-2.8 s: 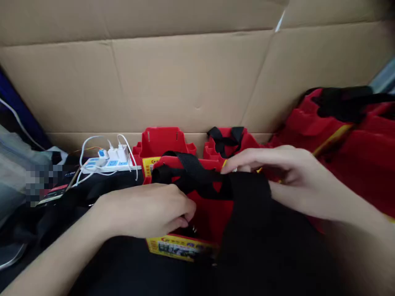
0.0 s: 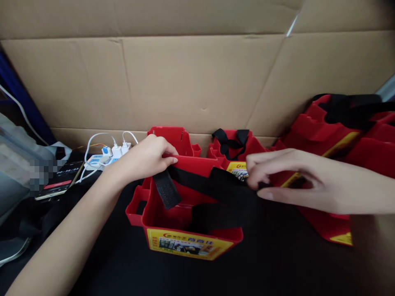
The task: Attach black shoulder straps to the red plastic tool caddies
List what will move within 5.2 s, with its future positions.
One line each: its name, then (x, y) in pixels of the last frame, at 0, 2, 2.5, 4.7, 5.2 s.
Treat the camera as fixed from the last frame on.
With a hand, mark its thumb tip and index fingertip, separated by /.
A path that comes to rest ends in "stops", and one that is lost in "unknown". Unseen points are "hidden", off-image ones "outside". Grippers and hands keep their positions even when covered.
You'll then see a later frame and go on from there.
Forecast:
black shoulder strap: (222, 189) (271, 195) (182, 218) (195, 227) (210, 210)
right hand: (244, 186)/(250, 190) (242, 159)/(237, 168) (192, 191)/(185, 182) (242, 164)/(227, 149) (232, 171)/(217, 157)

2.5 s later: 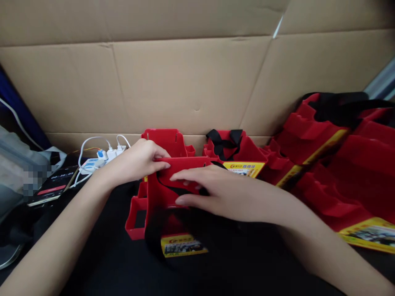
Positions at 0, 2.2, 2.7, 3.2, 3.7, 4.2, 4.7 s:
black shoulder strap: (170, 220) (187, 229) (201, 211) (226, 211) (219, 231) (223, 233) (296, 239)
right hand: (179, 193)/(174, 184) (232, 164)/(218, 150) (223, 171)/(208, 158) (219, 175)/(205, 166) (216, 180)/(205, 177) (239, 236)/(222, 203) (302, 224)/(275, 221)

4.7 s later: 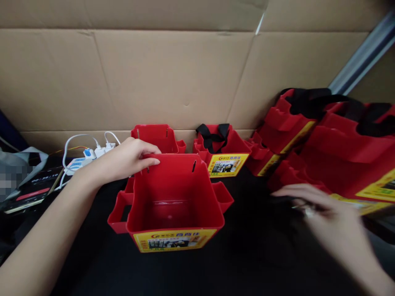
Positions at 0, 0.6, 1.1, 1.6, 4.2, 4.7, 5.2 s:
red plastic tool caddy: (172, 204) (176, 202) (177, 193) hidden (213, 141) stops
black shoulder strap: (275, 218) (234, 225) (219, 255) hidden (83, 179) stops
red plastic tool caddy: (221, 150) (221, 150) (221, 150) (221, 150) hidden (196, 192) (198, 193)
black shoulder strap: (212, 136) (212, 136) (212, 136) (212, 136) hidden (185, 175) (192, 170)
left hand: (157, 161)/(155, 165) (161, 240)/(165, 235) (206, 277)/(210, 208) unknown
right hand: (280, 204)/(258, 204) (225, 225)/(220, 204) (234, 256)/(232, 261) (152, 257)/(135, 186) unknown

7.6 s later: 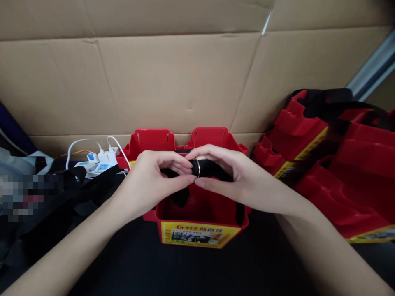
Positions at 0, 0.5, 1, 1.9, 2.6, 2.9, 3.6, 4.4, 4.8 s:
red plastic tool caddy: (199, 206) (199, 206) (199, 206) (199, 206) (199, 206) (199, 206) (188, 207) stops
black shoulder strap: (196, 169) (194, 171) (194, 177) (193, 179) (199, 186) (196, 185) (180, 169) (180, 178) (173, 201)
left hand: (192, 176)/(193, 169) (179, 174)/(182, 166) (193, 181)/(196, 173) (186, 175)/(185, 178) (193, 179)/(193, 172) (185, 178)/(191, 175) unknown
right hand: (197, 178)/(186, 162) (207, 170)/(198, 163) (208, 174)/(197, 171) (204, 161)/(192, 167) (190, 180)/(178, 168) (195, 178)/(185, 173) (228, 156)/(222, 167) (229, 166)/(242, 181) (181, 187)/(193, 214)

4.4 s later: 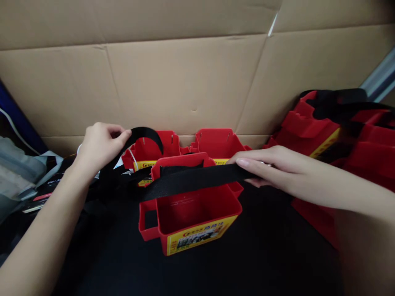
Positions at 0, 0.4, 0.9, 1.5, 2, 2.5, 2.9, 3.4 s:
red plastic tool caddy: (193, 207) (193, 207) (193, 207) (193, 207) (186, 203) (188, 205) (192, 205) (198, 224)
black shoulder strap: (185, 178) (179, 201) (188, 161) (154, 204) (174, 197) (179, 212) (223, 184) (243, 211)
left hand: (136, 134)/(132, 142) (174, 210)/(186, 194) (137, 168)/(134, 161) (134, 198)/(167, 193) (173, 161)/(170, 167) (172, 164)/(170, 169) (173, 163)/(170, 169) (180, 169)/(174, 174)
right hand: (235, 167)/(248, 182) (187, 188)/(199, 214) (240, 169)/(248, 180) (200, 198)/(181, 195) (195, 199)/(198, 207) (208, 168)/(213, 166) (226, 165)/(227, 172) (253, 175)/(259, 183)

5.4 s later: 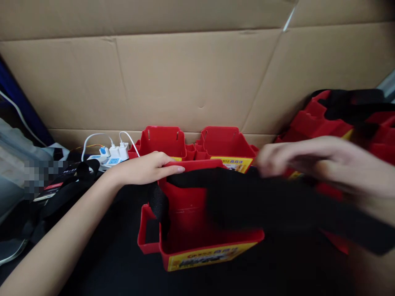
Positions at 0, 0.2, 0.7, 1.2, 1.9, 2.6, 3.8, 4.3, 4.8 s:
red plastic tool caddy: (204, 218) (203, 217) (206, 217) (200, 207) (197, 215) (199, 215) (197, 218) (196, 215) (195, 215)
black shoulder strap: (253, 197) (170, 218) (223, 178) (221, 177) (220, 176) (225, 175) (226, 207) (222, 208) hidden
left hand: (184, 168)/(173, 179) (187, 170)/(174, 181) (186, 169)/(175, 180) (184, 166)/(171, 176) (201, 168)/(207, 168) (199, 163)/(208, 156) (179, 167)/(176, 172) (199, 165)/(204, 165) unknown
right hand: (282, 142)/(250, 165) (196, 191)/(181, 174) (225, 173)/(207, 178) unknown

